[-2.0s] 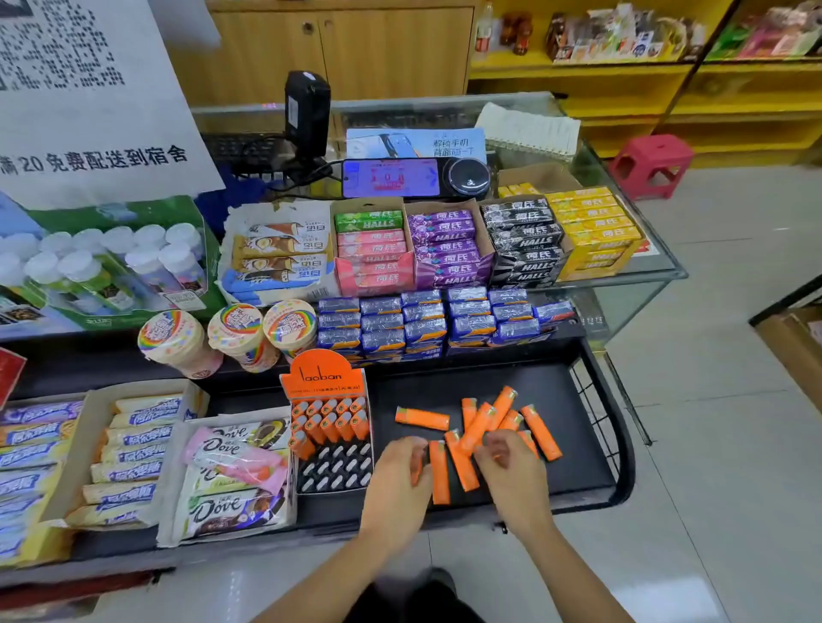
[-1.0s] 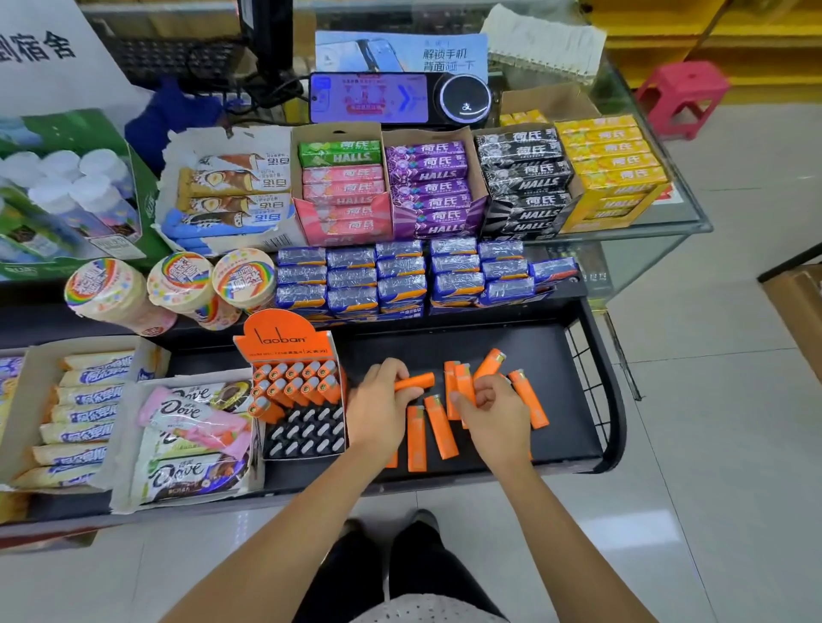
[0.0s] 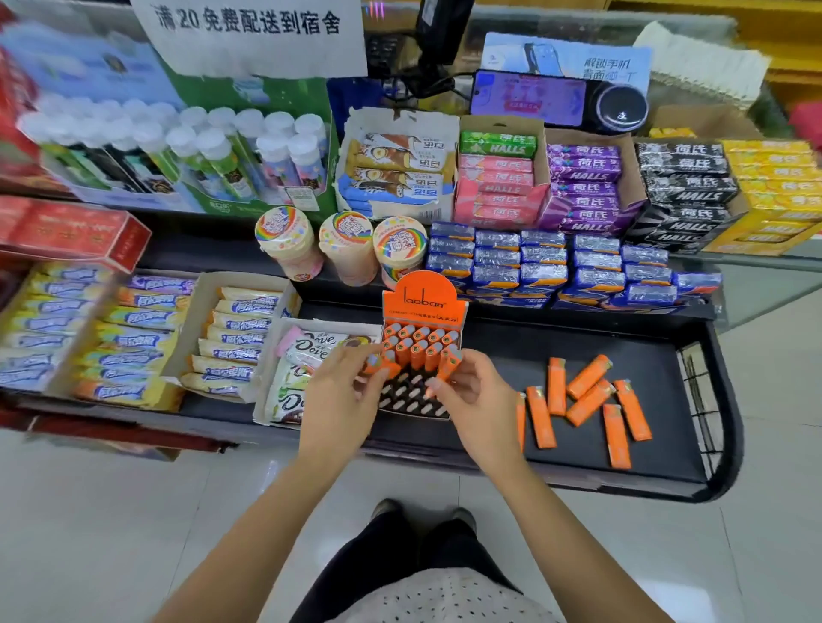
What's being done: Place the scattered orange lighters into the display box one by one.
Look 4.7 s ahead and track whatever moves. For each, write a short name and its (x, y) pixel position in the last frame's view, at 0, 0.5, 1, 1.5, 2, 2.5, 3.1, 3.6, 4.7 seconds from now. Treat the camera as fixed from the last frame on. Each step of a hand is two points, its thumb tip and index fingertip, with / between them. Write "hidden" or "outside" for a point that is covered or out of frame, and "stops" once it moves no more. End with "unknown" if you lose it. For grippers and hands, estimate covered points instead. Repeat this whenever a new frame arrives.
orange lighter: (381, 364) (395, 361) (395, 360) (393, 362) (395, 361) (402, 360) (402, 359) (400, 366) (397, 367)
orange lighter: (446, 369) (430, 369) (427, 374) (423, 371) (429, 376) (423, 378) (425, 369) (417, 365) (414, 368)
left hand: (384, 369)/(382, 347) (401, 366)/(394, 351) (400, 364)/(394, 352) (400, 362)/(392, 354) (402, 362)/(396, 354) (408, 365)/(400, 355) (402, 360)/(400, 352) (396, 372)/(400, 355) (495, 413)/(485, 411)
right hand: (433, 385)/(444, 359) (417, 378)/(428, 363) (417, 382)/(425, 364) (414, 382)/(423, 362) (421, 383)/(430, 365) (415, 384)/(426, 369) (419, 377)/(429, 354) (431, 393)/(430, 354) (534, 422)/(546, 412)

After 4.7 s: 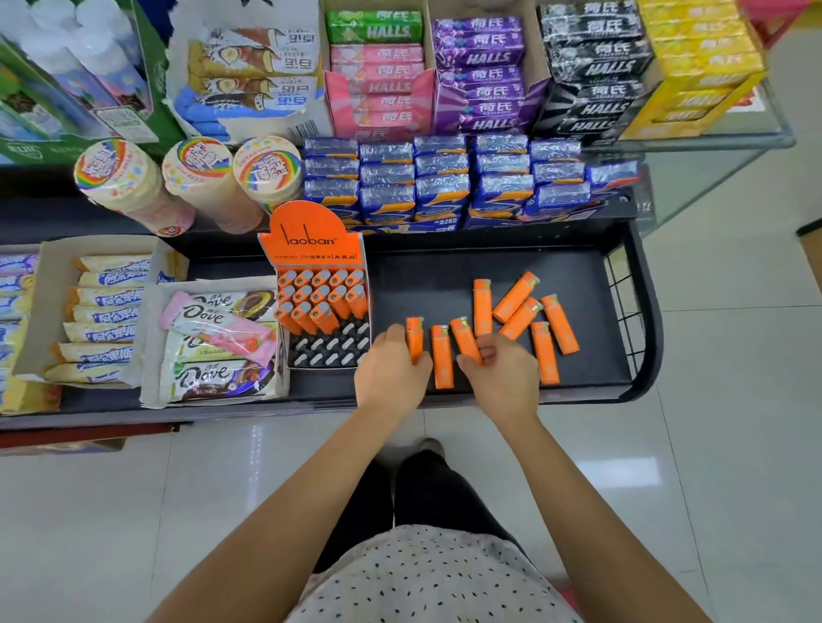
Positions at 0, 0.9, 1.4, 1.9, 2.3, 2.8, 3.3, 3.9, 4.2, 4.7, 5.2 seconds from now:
orange lighter: (415, 339) (333, 311) (338, 316) (340, 308) (342, 302) (340, 299) (337, 301) (340, 314) stops
orange lighter: (465, 340) (356, 309) (363, 323) (357, 314) stops
left hand: (421, 351)/(410, 350) (335, 317)/(327, 305) (339, 316)/(333, 306) (341, 312)/(336, 298) (338, 315)/(334, 300) (333, 307)/(332, 295) (330, 312)/(330, 304) (335, 323)/(332, 304) (346, 324)/(345, 301) (466, 349)/(432, 312) (457, 348)/(444, 330)
right hand: (463, 353)/(476, 341) (347, 326)/(353, 297) (359, 331)/(365, 301) (362, 322)/(361, 294) (352, 325)/(360, 293) (359, 319)/(362, 300) (361, 319)/(363, 299) (377, 331)/(364, 306) (392, 321)/(378, 294) (479, 301)/(490, 297) (472, 303)/(483, 290)

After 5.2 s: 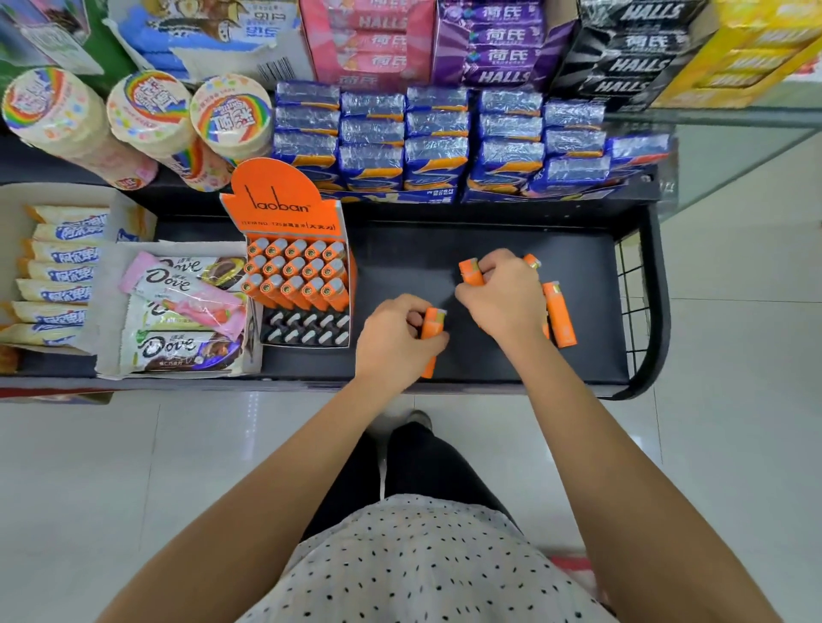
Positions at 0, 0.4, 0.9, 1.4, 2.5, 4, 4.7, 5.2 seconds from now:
orange lighter: (432, 340) (402, 355) (218, 314) (248, 302) (245, 301) (254, 307) (254, 307) hidden
orange lighter: (471, 274) (438, 295) (298, 316) (283, 319) (270, 302) (280, 311) (280, 311) hidden
orange lighter: (529, 265) (529, 265) (529, 265) (529, 265) (529, 265) (512, 283) (388, 320) (278, 302)
orange lighter: (559, 313) (559, 313) (559, 313) (559, 313) (559, 313) (549, 302) (418, 308) (326, 324)
left hand: (444, 334)/(432, 314) (418, 342)/(401, 330) (245, 311)/(215, 309) (262, 303)/(243, 296) (239, 319)/(245, 290) (525, 290)/(513, 268) (392, 312)/(394, 287) (284, 306)/(270, 285)
right hand: (465, 286)/(478, 272) (426, 303)/(438, 287) (293, 326)/(304, 302) (277, 330)/(279, 315) (278, 327)/(275, 295) (549, 306)/(558, 305) (414, 287)/(418, 263) (319, 333)/(329, 303)

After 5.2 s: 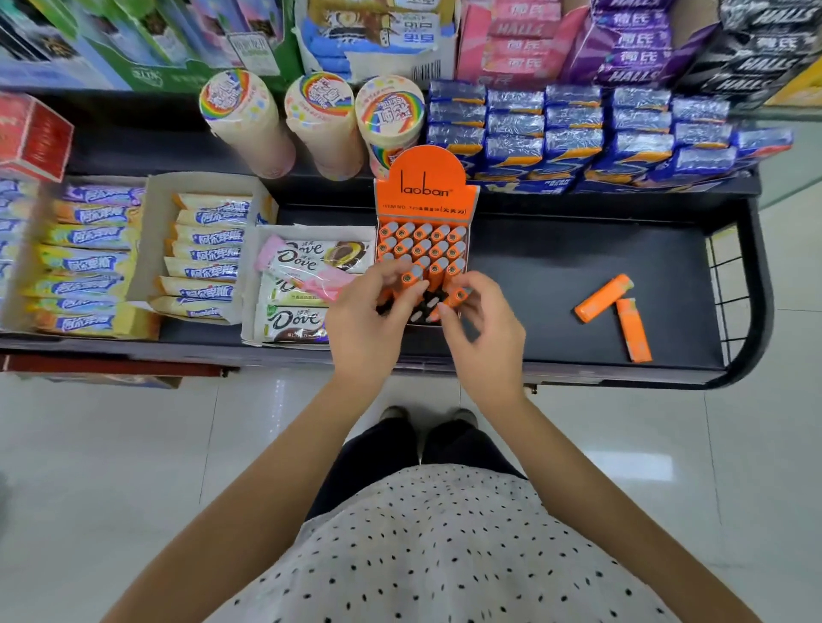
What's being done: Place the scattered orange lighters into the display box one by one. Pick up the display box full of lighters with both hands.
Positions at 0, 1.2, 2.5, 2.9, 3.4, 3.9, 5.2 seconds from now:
orange lighter: (452, 299) (435, 283) (435, 290) stops
orange lighter: (602, 298) (602, 298) (604, 291) (587, 283) (476, 287) (382, 306) (379, 302)
orange lighter: (633, 330) (633, 330) (625, 321) (626, 307) (527, 300) (464, 292) (453, 291)
left hand: (420, 281)/(406, 262) (406, 292)/(415, 274) (598, 304)/(595, 284) (584, 289)/(579, 268) (472, 305)/(484, 256) (385, 307)/(382, 281) (390, 298)/(368, 266)
right hand: (445, 307)/(455, 281) (456, 311)/(444, 267) (607, 330)/(634, 319) (616, 318)/(632, 310) (515, 303)/(536, 259) (453, 297)/(472, 269) (449, 316)/(480, 264)

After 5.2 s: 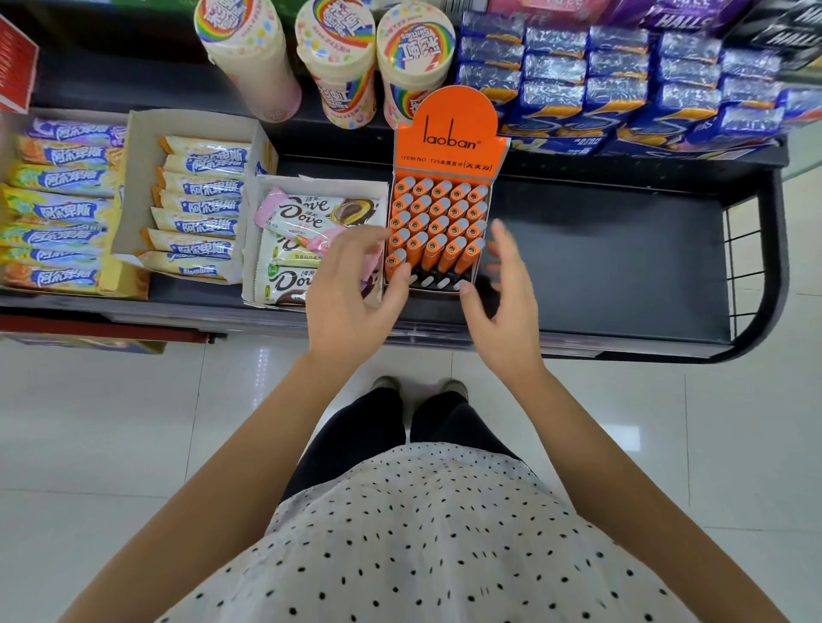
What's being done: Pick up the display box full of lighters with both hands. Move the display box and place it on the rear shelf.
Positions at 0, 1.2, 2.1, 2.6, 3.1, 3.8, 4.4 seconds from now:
orange laoban display box: (443, 195) (526, 191) outside outside outside outside outside
orange lighter: (396, 263) (474, 265) outside outside outside outside outside
orange lighter: (470, 256) (552, 259) outside outside outside outside outside
left hand: (409, 259)/(383, 224) (527, 278)/(482, 200) outside outside outside outside outside
right hand: (465, 281)/(501, 227) (506, 280)/(552, 231) outside outside outside outside outside

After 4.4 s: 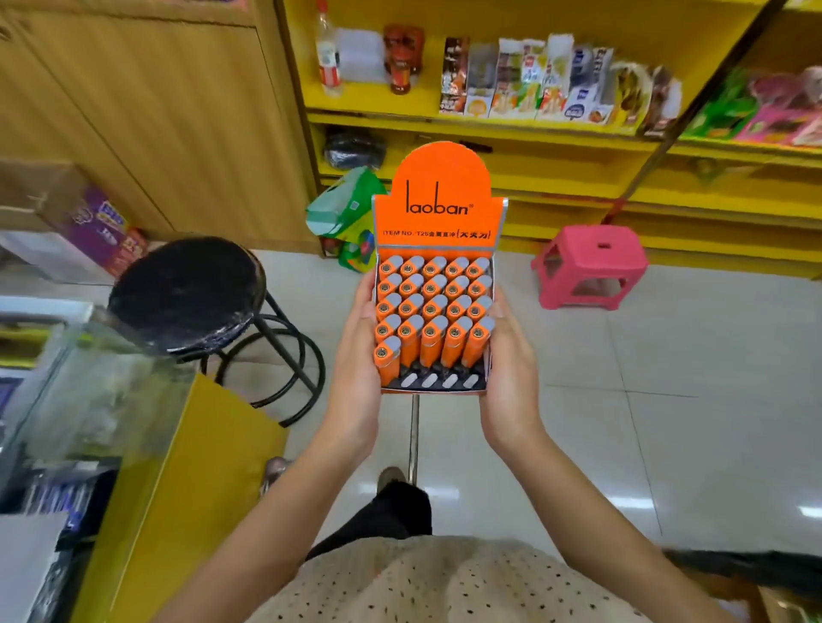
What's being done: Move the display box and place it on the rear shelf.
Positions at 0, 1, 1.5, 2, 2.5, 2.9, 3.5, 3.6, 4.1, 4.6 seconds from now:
orange laoban display box: (435, 276) (240, 11) outside outside outside outside outside outside outside outside
orange lighter: (387, 360) (248, 67) (119, 0) outside outside outside outside outside outside outside
orange lighter: (477, 342) (287, 37) outside outside outside outside outside outside outside outside
left hand: (380, 276)/(395, 247) (210, 8)/(216, 9) outside outside outside unknown
right hand: (480, 295)/(465, 266) (272, 14)/(258, 13) outside outside outside outside outside outside outside outside

